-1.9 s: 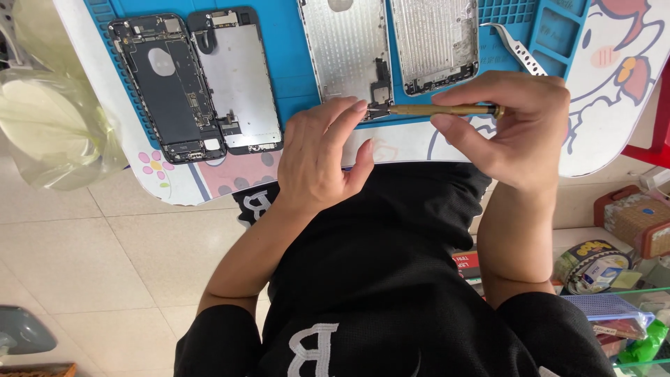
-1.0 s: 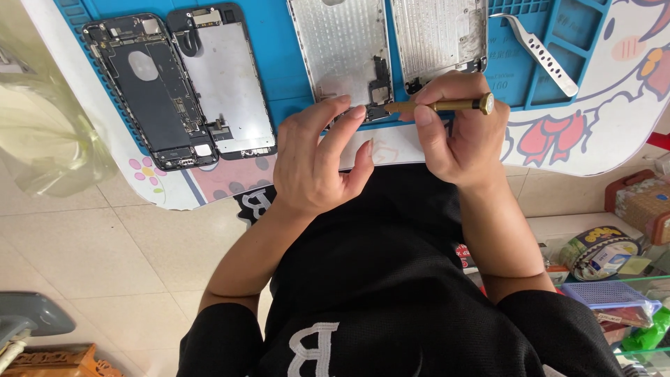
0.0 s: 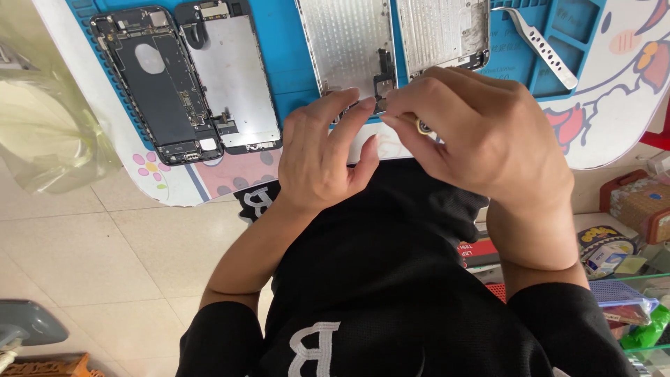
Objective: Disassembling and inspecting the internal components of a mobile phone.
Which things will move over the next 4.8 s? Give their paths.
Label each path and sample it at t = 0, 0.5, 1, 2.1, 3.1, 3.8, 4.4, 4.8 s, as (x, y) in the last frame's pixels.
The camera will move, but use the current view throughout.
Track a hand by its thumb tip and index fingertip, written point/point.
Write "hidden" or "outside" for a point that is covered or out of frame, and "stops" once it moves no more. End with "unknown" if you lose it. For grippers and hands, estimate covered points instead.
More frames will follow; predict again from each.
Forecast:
gold precision screwdriver: (408, 117) hidden hidden (411, 111) (440, 101) (432, 103) (432, 96) (435, 103)
left hand: (374, 129)/(365, 99) (371, 134)/(357, 97) (371, 135)/(362, 98) (371, 134)/(359, 96) (376, 133)/(369, 105) (373, 127)/(363, 112) (373, 129)/(355, 113) (373, 128)/(364, 106)
right hand: (391, 115)/(403, 104) (365, 120)/(412, 113) (386, 131)/(391, 122) (396, 124)/(388, 92) (424, 94)/(437, 87) (421, 100)/(431, 90) (423, 90)/(432, 84) (420, 98)/(435, 87)

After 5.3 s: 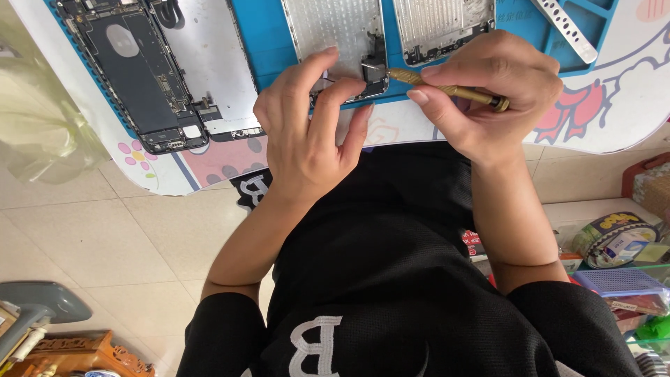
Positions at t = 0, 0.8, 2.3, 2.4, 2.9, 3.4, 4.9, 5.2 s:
gold precision screwdriver: (438, 85) (418, 58) (479, 47) (479, 46) (473, 50) (475, 48) (473, 53) (468, 53)
small black and silver speaker module: (375, 66) (375, 66) (375, 66) (375, 66) (378, 67) (383, 63) (292, 225) (273, 219)
left hand: (370, 108)/(356, 86) (374, 110)/(349, 87) (375, 108)/(361, 87) (371, 108)/(357, 92) (382, 92)/(356, 60) (382, 74)/(368, 53) (276, 218)/(285, 209) (268, 210)/(264, 207)
right hand: (411, 87)/(434, 72) (402, 58)/(399, 66) (499, 46)/(471, 35) (497, 42)/(468, 35) (491, 54)/(463, 40) (492, 49)/(461, 38) (489, 59)/(458, 40) (479, 57)/(452, 42)

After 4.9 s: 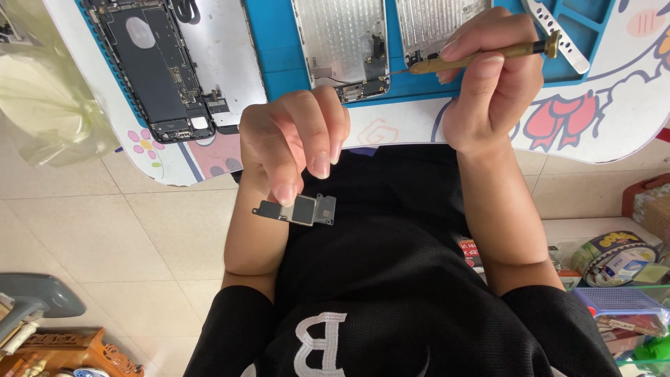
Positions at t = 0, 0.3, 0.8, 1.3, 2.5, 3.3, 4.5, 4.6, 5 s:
gold precision screwdriver: (475, 59) (470, 59) (468, 56) (463, 57) (433, 63) (436, 62) (404, 95) (401, 94) (398, 93)
small black and silver speaker module: (295, 210) (277, 207) (268, 195) (273, 204) (310, 54) (328, 54) stops
left hand: (279, 208)/(288, 200) (272, 201)/(268, 198) (257, 190)/(261, 185) (257, 195)/(264, 193) (311, 52)/(290, 37) (328, 54)/(310, 37) (313, 49)/(299, 30) stops
right hand: (491, 65)/(462, 47) (481, 63)/(457, 48) (479, 61)/(455, 47) (476, 61)/(454, 44) (423, 53)/(416, 63) (425, 60)/(421, 73) (383, 103)/(393, 82) (380, 105)/(390, 82) (376, 105)/(386, 81)

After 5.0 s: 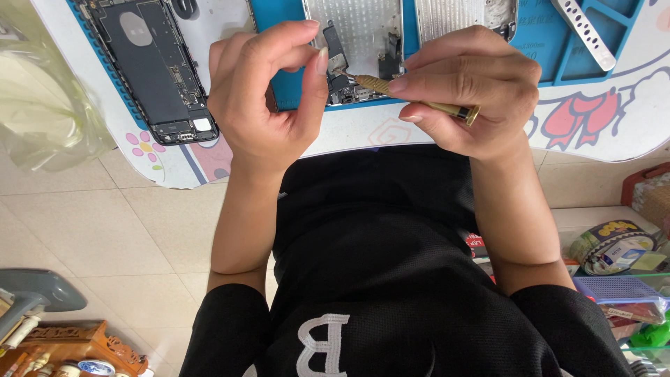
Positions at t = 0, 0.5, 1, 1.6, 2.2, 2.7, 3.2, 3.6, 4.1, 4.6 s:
gold precision screwdriver: (412, 94) (414, 96) (464, 46) (431, 39) (493, 60) (466, 72) (461, 75) (462, 80) (456, 76) (448, 82)
small black and silver speaker module: (335, 55) (336, 60) (332, 56) (264, 45) (273, 26) stops
left hand: (320, 49)/(310, 27) (319, 50)/(309, 28) (316, 49)/(306, 27) (255, 38)/(232, 5) (297, 58)/(288, 39) (386, 101)/(379, 69) (385, 100)/(381, 61) (386, 97)/(376, 44) (383, 100)/(365, 35) (378, 98)/(360, 42)
right hand: (388, 107)/(401, 82) (394, 104)/(405, 85) (459, 68)/(457, 49) (426, 60)/(413, 60) (555, 110)/(481, 45) (503, 78)/(463, 64) (496, 95)/(488, 48) (494, 98)/(447, 81) (485, 97)/(444, 75) (478, 99)/(447, 74)

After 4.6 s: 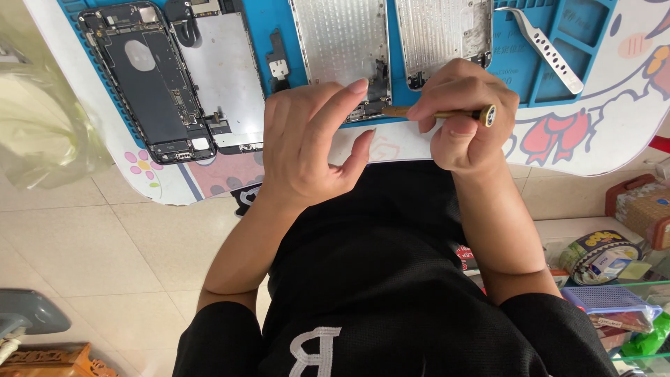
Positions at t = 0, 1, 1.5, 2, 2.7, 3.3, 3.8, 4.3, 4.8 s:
gold precision screwdriver: (431, 114) (437, 99) (434, 102) (430, 113) (425, 110) (424, 116) (395, 124) hidden hidden
silver phone back housing: (341, 34) (337, 24) (345, 20) (345, 23) (345, 25) (345, 26) (344, 19) (343, 21) (343, 26)
left hand: (370, 125)/(355, 82) (358, 115)/(355, 89) (367, 117)/(369, 73) (367, 117)/(367, 70) (367, 118)/(364, 78) (368, 119)/(365, 81) (369, 118)/(362, 80) (364, 123)/(358, 78) (363, 123)/(354, 79)
right hand: (457, 131)/(430, 107) (473, 113)/(433, 90) (455, 116)/(433, 96) (453, 136)/(441, 100) (444, 128)/(423, 103) (434, 133)/(416, 110) (369, 138)/(383, 72) (377, 112)/(415, 111) (368, 121)/(369, 100)

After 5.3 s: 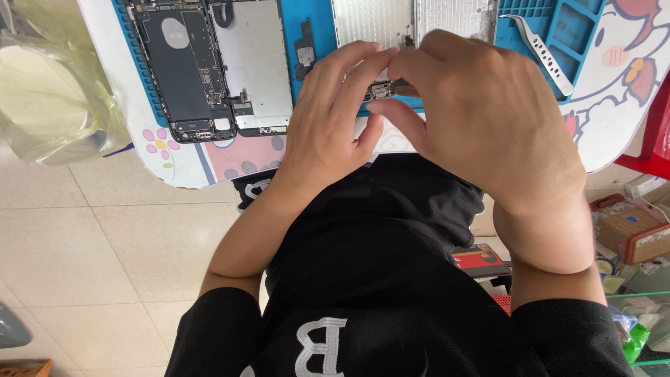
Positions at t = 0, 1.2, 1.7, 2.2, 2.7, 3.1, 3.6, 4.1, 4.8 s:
gold precision screwdriver: hidden (461, 78) (458, 88) (447, 93) (448, 94) (454, 93) (449, 93) (453, 90) (457, 93)
left hand: (377, 107)/(383, 58) (382, 105)/(381, 57) (385, 103)/(385, 55) (384, 106)/(386, 61) (384, 105)/(387, 62) (385, 104)/(386, 63) (385, 105)/(388, 65) (383, 103)/(386, 65) (390, 103)/(381, 86)
right hand: (382, 105)/(395, 75) (437, 79)/(444, 71) (464, 76)/(454, 84) (450, 84)/(447, 86) (451, 88)/(450, 84) (459, 87)/(455, 82) (451, 87)/(452, 83) (459, 84)/(454, 76) (464, 90)/(458, 79)

